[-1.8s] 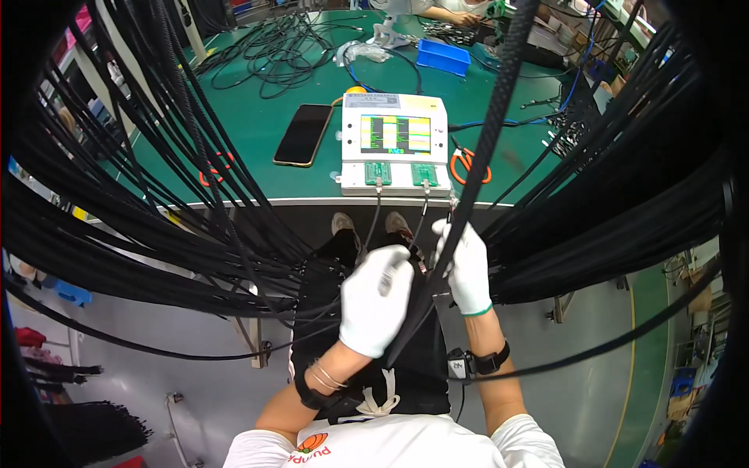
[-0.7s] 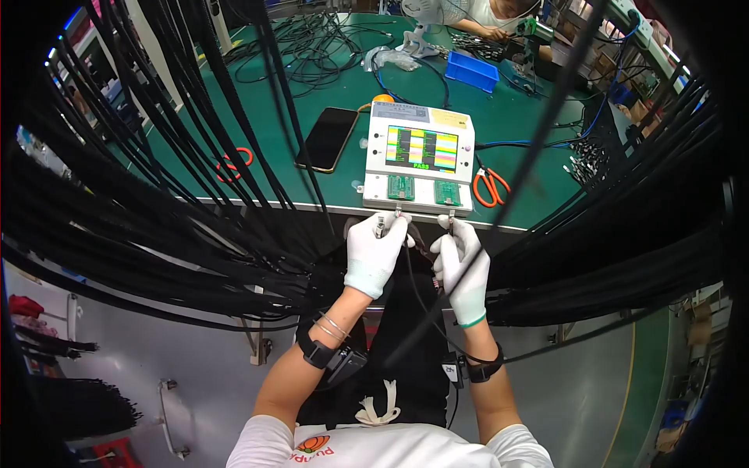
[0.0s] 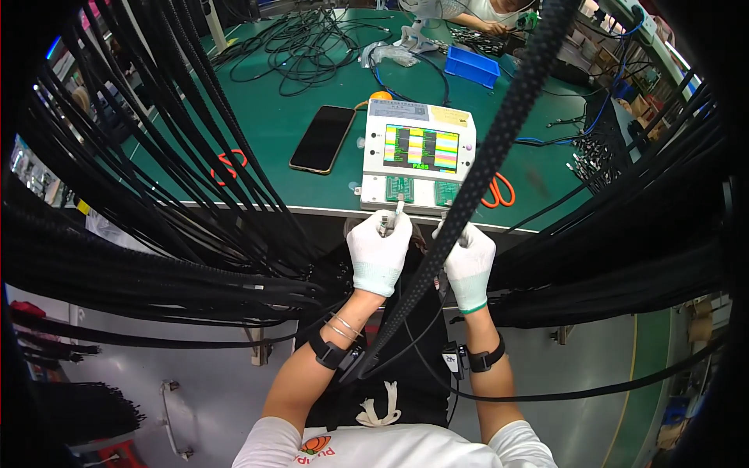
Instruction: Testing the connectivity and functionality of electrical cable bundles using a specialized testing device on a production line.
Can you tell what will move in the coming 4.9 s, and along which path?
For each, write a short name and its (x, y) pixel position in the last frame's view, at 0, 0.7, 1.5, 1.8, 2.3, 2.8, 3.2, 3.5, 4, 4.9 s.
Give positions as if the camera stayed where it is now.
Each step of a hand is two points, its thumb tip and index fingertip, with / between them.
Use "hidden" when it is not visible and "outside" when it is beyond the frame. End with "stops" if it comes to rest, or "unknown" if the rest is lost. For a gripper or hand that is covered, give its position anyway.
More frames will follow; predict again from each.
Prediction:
black braided cable: (497, 140) (460, 138) (429, 312) (429, 312) (429, 312) (429, 312) (429, 312) (416, 284) hidden hidden
black braided cable: hidden hidden hidden hidden hidden hidden (561, 92) (579, 77) (531, 112) (562, 161)
thick bundle of black cables: (626, 240) (626, 240) (626, 240) (665, 236) (650, 230) (633, 239) (650, 220) stops
left hand: (402, 215)/(404, 227) (401, 206)/(407, 217) (311, 219)/(324, 196) (309, 194)/(339, 186) (396, 266)/(418, 270) (437, 226)/(452, 206) (384, 227)/(392, 223) (395, 202)/(397, 218) (393, 254)/(401, 254) (418, 286)/(426, 277)
right hand: (443, 227)/(439, 234) (447, 217)/(441, 236) (635, 275)/(657, 242) unknown

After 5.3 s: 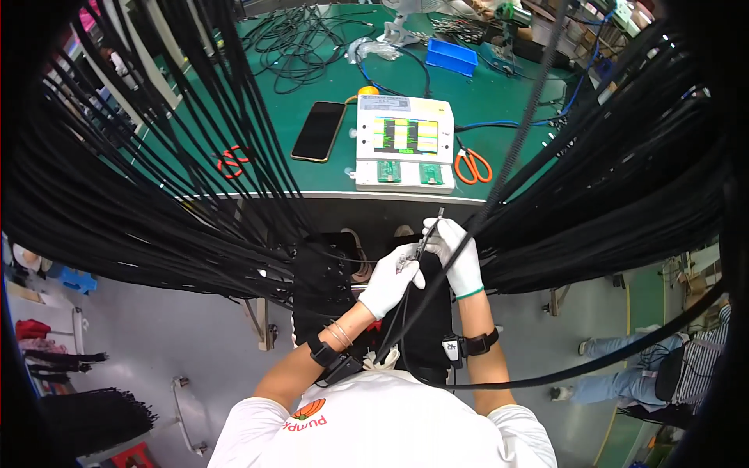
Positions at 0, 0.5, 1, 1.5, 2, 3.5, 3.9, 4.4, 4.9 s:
black braided cable: (517, 146) (583, 145) (586, 150) (530, 130) (538, 133) (292, 128) (201, 165) hidden (235, 156)
left hand: (416, 262)/(422, 248) (398, 214)/(407, 219) (401, 221)/(407, 221) (383, 197)/(399, 203) (385, 195)/(400, 198) (325, 339)/(325, 333) (322, 341)/(320, 333) (341, 352)/(338, 336) (339, 355)/(342, 346)
right hand: (444, 224)/(429, 221) (451, 204)/(437, 201) (442, 189)/(422, 190) (459, 196)/(439, 195) (443, 199)/(427, 201) (419, 256)/(412, 266) (243, 347)/(221, 294) unknown

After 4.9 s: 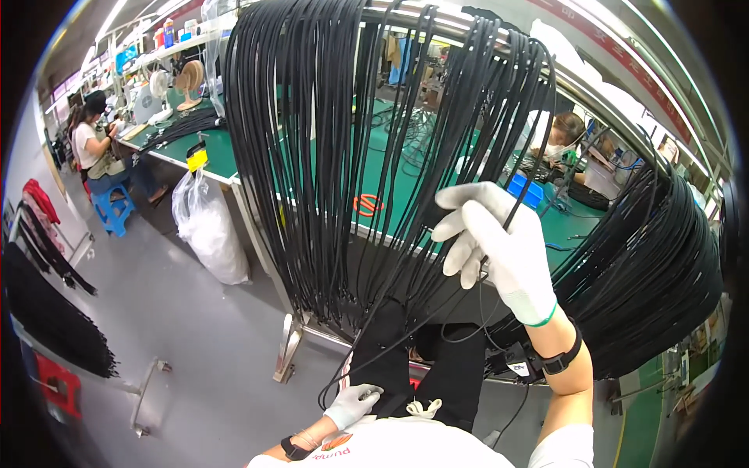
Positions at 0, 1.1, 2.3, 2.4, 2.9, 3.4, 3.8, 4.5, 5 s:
black braided cable: (527, 187) (616, 111) (599, 160) (599, 162) (636, 156) (716, 211) (715, 252) hidden hidden
bundle of black cables: (334, 146) (334, 146) (334, 146) (334, 146) (334, 146) (334, 146) (334, 146) (343, 138) (296, 115)
thick bundle of black cables: (644, 281) (644, 281) (644, 281) (644, 281) (644, 281) (644, 281) (644, 281) (644, 281) (674, 266)
left hand: (377, 396)/(379, 392) (395, 403)/(399, 384) (471, 262)/(475, 270) (476, 277)/(477, 286) (496, 281)/(496, 289) (441, 273)/(441, 263) (420, 270)/(419, 262) (414, 114)/(400, 92) (364, 156)/(354, 130)
right hand: (470, 206)/(446, 201) (616, 18)/(581, 3) (663, 185)/(663, 172) (667, 186)/(668, 174) (675, 154)/(673, 151) (718, 207)/(719, 209) unknown

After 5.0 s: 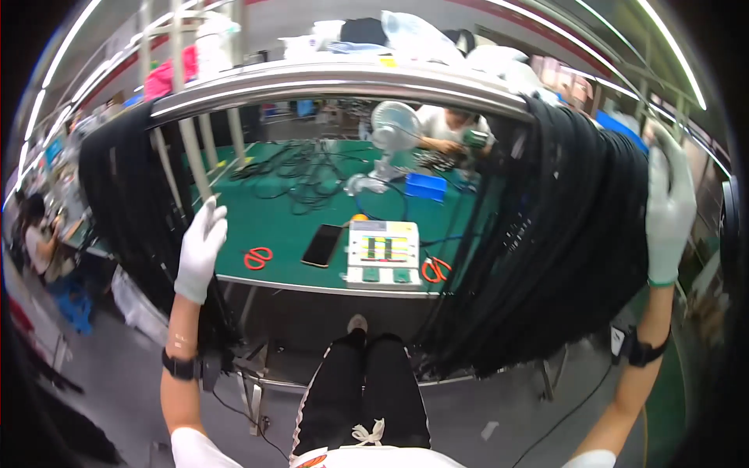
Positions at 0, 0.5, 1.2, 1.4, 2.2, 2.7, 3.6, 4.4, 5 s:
black braided cable: hidden hidden hidden hidden (497, 119) (407, 217) (440, 239) (459, 234) (448, 228)
bundle of black cables: (146, 216) (167, 240) stops
thick bundle of black cables: (556, 240) (534, 265) (522, 263) stops
left hand: (221, 223)/(213, 200) (364, 296)/(369, 275) (376, 285)/(376, 273) (363, 281)/(366, 270) (398, 249)/(401, 222) (378, 345)/(388, 355) (371, 351)/(365, 324) (376, 288)/(385, 303) (373, 285)/(386, 294)
right hand: (659, 156)/(656, 134) (543, 112)/(537, 86) (462, 226)/(483, 183) (428, 304)/(431, 281) (484, 90)/(474, 79) (388, 309)/(382, 309) (391, 328)/(387, 327) (406, 299)/(402, 306) (406, 294)/(410, 299)

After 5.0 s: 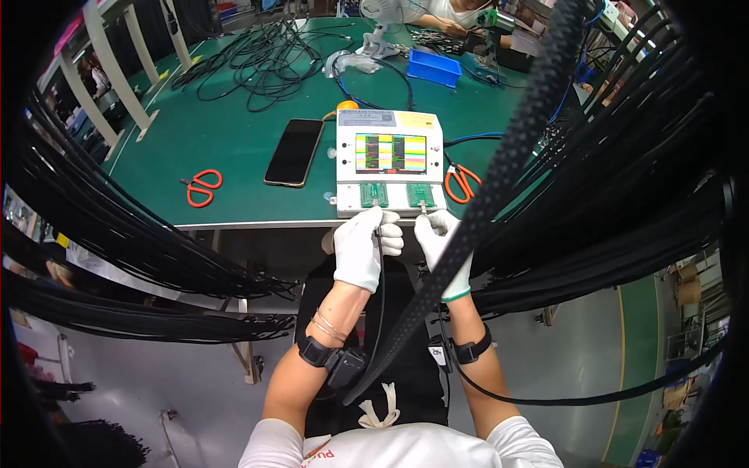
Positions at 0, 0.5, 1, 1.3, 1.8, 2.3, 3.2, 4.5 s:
black braided cable: (521, 140) (487, 134) (226, 92) (133, 90) (133, 90) (133, 90) (384, 272) (144, 170)
black braided cable: hidden hidden hidden hidden hidden (502, 147) (473, 126) (508, 135)
left hand: (373, 205)/(392, 218) (419, 305)/(421, 305) (272, 218)/(279, 202) (408, 209)/(407, 172) (455, 258)/(457, 214) (407, 293)/(412, 293) (375, 213)/(383, 223) (372, 203)/(397, 221)

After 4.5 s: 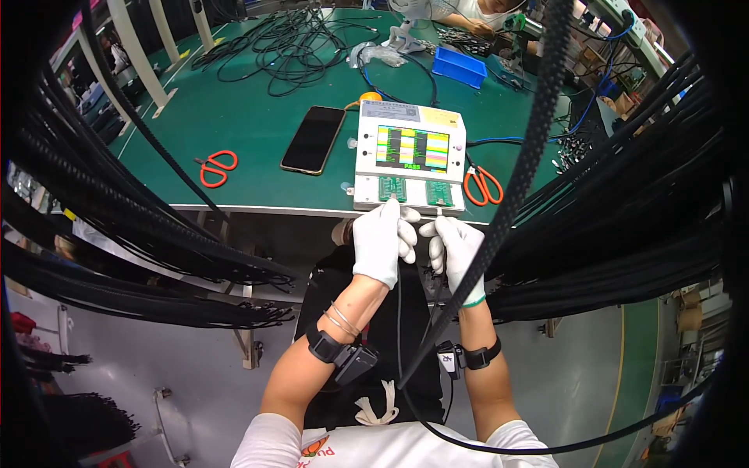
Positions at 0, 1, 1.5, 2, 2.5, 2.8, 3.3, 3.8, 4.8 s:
black braided cable: (536, 140) (258, 42) (173, 193) (173, 193) (173, 193) (173, 193) (175, 168) (154, 175) hidden
black braided cable: hidden hidden hidden (525, 119) (448, 160) (466, 145) (392, 101) (342, 122) (295, 126)
left hand: (389, 197)/(413, 218) (258, 230)/(264, 206) (461, 213)/(456, 158) (404, 293)/(421, 306) (404, 307)/(411, 311) (406, 316)/(412, 311) (391, 199)/(402, 215) (416, 238)/(419, 240) (398, 212)/(402, 229)

